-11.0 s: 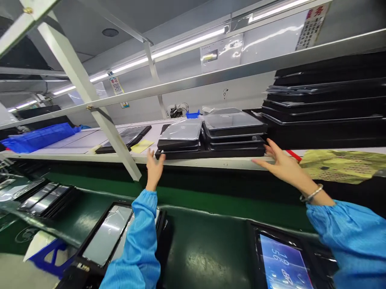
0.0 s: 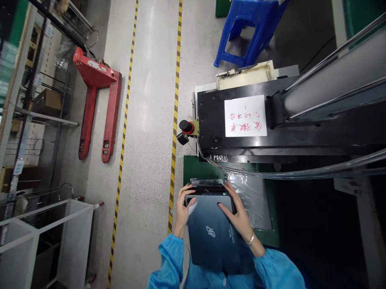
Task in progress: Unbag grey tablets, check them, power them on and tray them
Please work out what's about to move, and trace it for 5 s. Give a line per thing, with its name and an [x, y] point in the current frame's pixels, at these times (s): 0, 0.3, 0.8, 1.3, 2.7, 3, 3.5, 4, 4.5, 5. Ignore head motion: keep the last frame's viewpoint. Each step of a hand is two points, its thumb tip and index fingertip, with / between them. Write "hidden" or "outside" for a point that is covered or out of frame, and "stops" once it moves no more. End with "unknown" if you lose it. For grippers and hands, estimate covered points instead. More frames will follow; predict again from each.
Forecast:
left hand: [194, 197]/[196, 193] [198, 194]/[201, 190] [204, 190]/[206, 187] [207, 189]/[209, 193] [204, 196]/[205, 194] [202, 195]/[205, 196] [198, 195]/[202, 198] [206, 191]/[207, 192] [204, 191]/[206, 194] [198, 189]/[204, 196]
right hand: [220, 201]/[223, 185] [210, 199]/[208, 193] [212, 199]/[210, 193] [212, 198]/[211, 192] [214, 197]/[212, 194] [214, 196]/[212, 194] [218, 202]/[219, 201] [228, 213]/[227, 213] [220, 209]/[220, 209] [219, 206]/[219, 206]

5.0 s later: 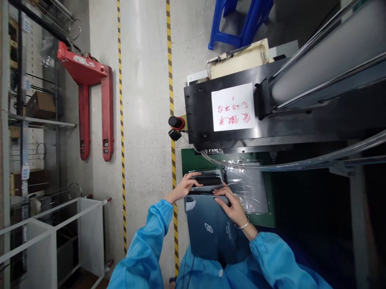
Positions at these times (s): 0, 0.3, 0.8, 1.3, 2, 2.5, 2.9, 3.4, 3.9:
left hand: [196, 182]/[202, 188] [195, 181]/[202, 188] [192, 187]/[204, 187] [197, 187]/[208, 187] [200, 175]/[208, 171] [204, 175]/[204, 175] stops

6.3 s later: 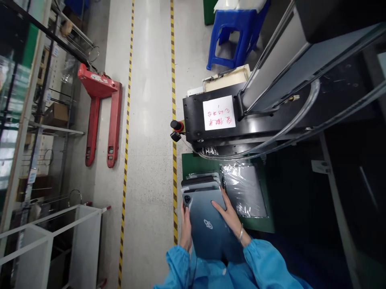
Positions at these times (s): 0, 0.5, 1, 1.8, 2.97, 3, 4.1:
stack of grey tablets: [208, 220] [209, 218] [211, 222] [214, 230] [215, 229] stops
right hand: [213, 201]/[219, 186] [221, 194]/[220, 188] [222, 189]/[219, 179] [220, 192]/[216, 192] [218, 199]/[219, 191] stops

